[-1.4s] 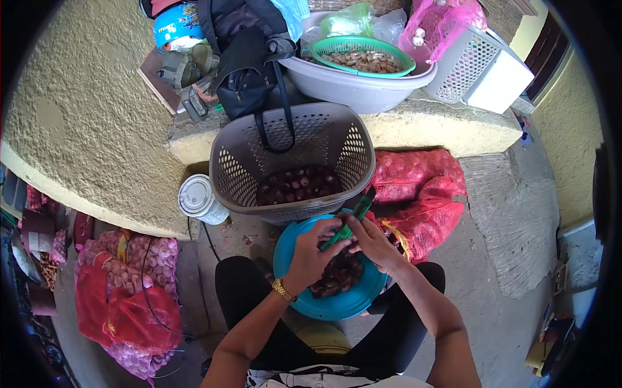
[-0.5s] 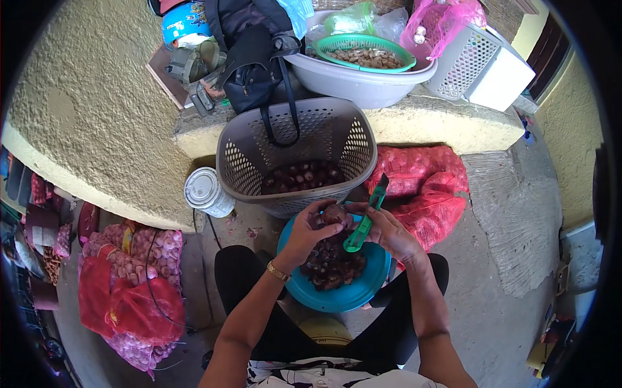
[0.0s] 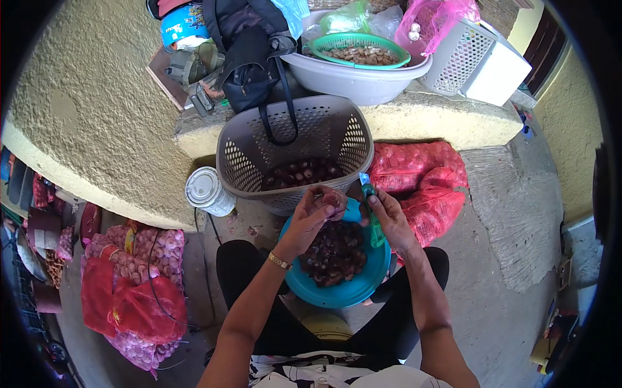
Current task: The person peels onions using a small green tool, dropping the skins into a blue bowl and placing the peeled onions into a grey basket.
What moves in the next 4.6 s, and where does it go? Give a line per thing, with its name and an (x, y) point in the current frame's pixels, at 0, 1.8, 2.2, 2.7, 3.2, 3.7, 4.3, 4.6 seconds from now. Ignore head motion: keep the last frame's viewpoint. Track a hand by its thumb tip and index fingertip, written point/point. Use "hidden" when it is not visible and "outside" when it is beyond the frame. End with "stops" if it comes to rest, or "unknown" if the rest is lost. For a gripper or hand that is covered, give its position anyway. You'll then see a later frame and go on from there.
green utility knife: (372, 210) (358, 212) (357, 214) (356, 215) (346, 215) (351, 208) (352, 210) (345, 208)
red onion: (330, 203) (335, 216) (335, 221) (334, 213) (326, 208) (332, 203) (330, 205) (326, 202)
left hand: (328, 205)/(332, 187) (327, 197)/(342, 204) (331, 204)/(343, 210) (322, 194)/(338, 201) (307, 196)/(331, 199) (314, 188)/(338, 194) (315, 181)/(339, 195) (305, 186)/(329, 191)
right hand: (371, 198)/(360, 201) (335, 235)/(362, 213) (336, 240)/(360, 215) (334, 233)/(358, 214) (327, 227)/(347, 217) (332, 220)/(356, 211) (333, 219)/(349, 211) (325, 218)/(345, 209)

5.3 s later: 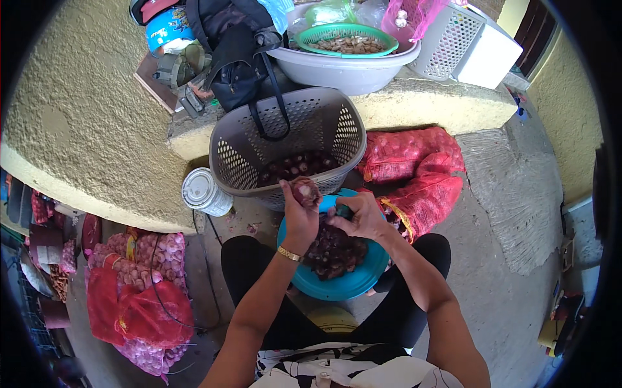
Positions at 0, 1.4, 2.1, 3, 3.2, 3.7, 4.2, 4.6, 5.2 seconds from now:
green utility knife: (345, 210) (349, 210) (362, 208) (361, 198) (361, 198) (363, 195) (351, 197) (354, 196) (358, 191)
red onion: (305, 191) (311, 187) (331, 187) (334, 191) (332, 191) (311, 184) (326, 194) (329, 191) (333, 189)
left hand: (280, 180)/(307, 182) (300, 181)/(310, 180) (322, 190)/(319, 176) (320, 193)/(319, 172) (329, 200)/(328, 176) (294, 178)/(313, 175) (314, 185)/(328, 183) (315, 185)/(329, 179) (323, 194)/(332, 176)
right hand: (326, 225)/(339, 212) (334, 222)/(339, 217) (339, 201)/(337, 186) (338, 203)/(339, 191) (337, 205)/(340, 190) (350, 185)/(349, 184) (333, 209)/(352, 195) (336, 206)/(355, 195) (339, 207)/(353, 186)

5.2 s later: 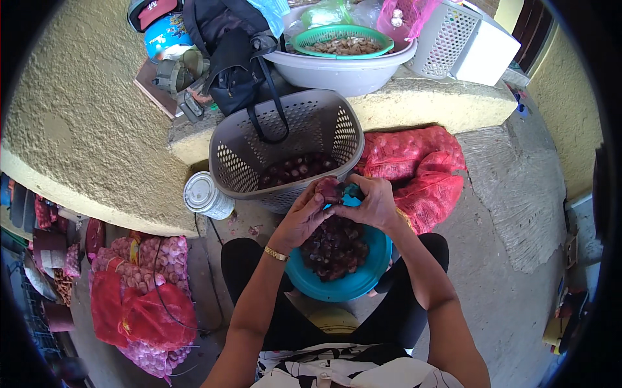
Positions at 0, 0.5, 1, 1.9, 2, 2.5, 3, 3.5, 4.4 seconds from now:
green utility knife: (354, 192) (356, 193) (349, 197) (344, 198) (343, 197) (350, 232) (362, 229) (357, 198) (354, 200)
red onion: (329, 190) (330, 192) (318, 189) (327, 196) (326, 195) (320, 188) (316, 190) (324, 197) (327, 202)
left hand: (319, 195)/(328, 178) (327, 203)/(327, 179) (323, 202)/(315, 173) (332, 210)/(326, 180) (331, 209)/(325, 180) (327, 203)/(315, 173) (322, 204)/(311, 176) (328, 213)/(320, 183) (326, 213)/(327, 189)
right hand: (335, 208)/(349, 187) (336, 209)/(350, 187) (345, 205)/(354, 203) (343, 204)/(353, 206) (342, 204)/(352, 206) (343, 232)/(350, 232) (351, 221)/(359, 223) (340, 203)/(344, 198) (340, 209)/(349, 196)

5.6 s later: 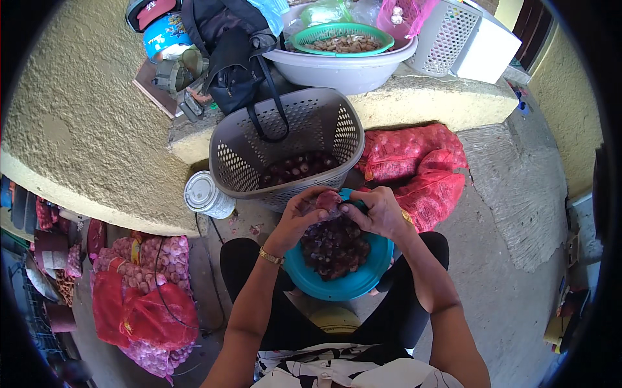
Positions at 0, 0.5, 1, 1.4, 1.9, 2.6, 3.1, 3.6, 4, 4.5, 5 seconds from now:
green utility knife: (356, 204) (357, 195) (354, 200) (361, 197) (365, 199) (356, 205) (354, 210) (353, 196) (365, 195) (365, 196) (359, 199)
red onion: (328, 203) (317, 191) (321, 193) (323, 192) (325, 195) (312, 184) (312, 184) (325, 191) stops
left hand: (326, 213)/(333, 191) (307, 198)/(315, 176) (322, 210)/(318, 177) (321, 209)/(319, 176) (324, 209)/(324, 178) (303, 187)/(308, 171) (303, 189)/(307, 168) (322, 206)/(318, 176) (320, 204)/(319, 175) (323, 206)/(324, 178) (323, 200)/(321, 178)
right hand: (341, 210)/(353, 206) (345, 202)/(350, 193) (333, 214)/(350, 193) (340, 205)/(345, 187) (344, 202)/(345, 191) (339, 212)/(341, 198) (338, 220)/(338, 206) (332, 212)/(352, 194) (341, 199)/(345, 183) (344, 197)/(345, 189) (343, 201)/(343, 190)

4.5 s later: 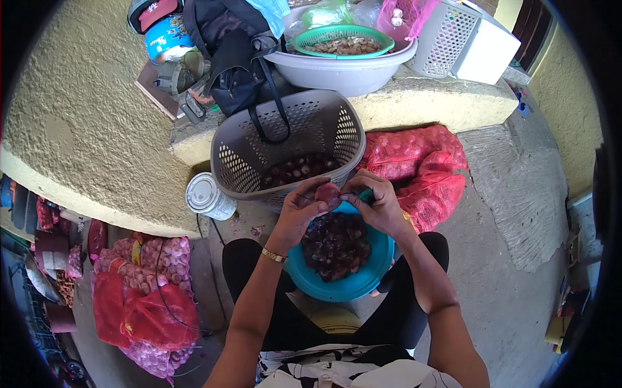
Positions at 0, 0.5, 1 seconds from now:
green utility knife: (366, 197) (360, 200) (350, 223)
red onion: (328, 196) (327, 194) (310, 184)
left hand: (325, 207)/(326, 179) (324, 201)/(322, 179) (301, 186)/(306, 171)
right hand: (346, 197)/(346, 190) (344, 202)/(345, 191) (338, 229)/(338, 220)

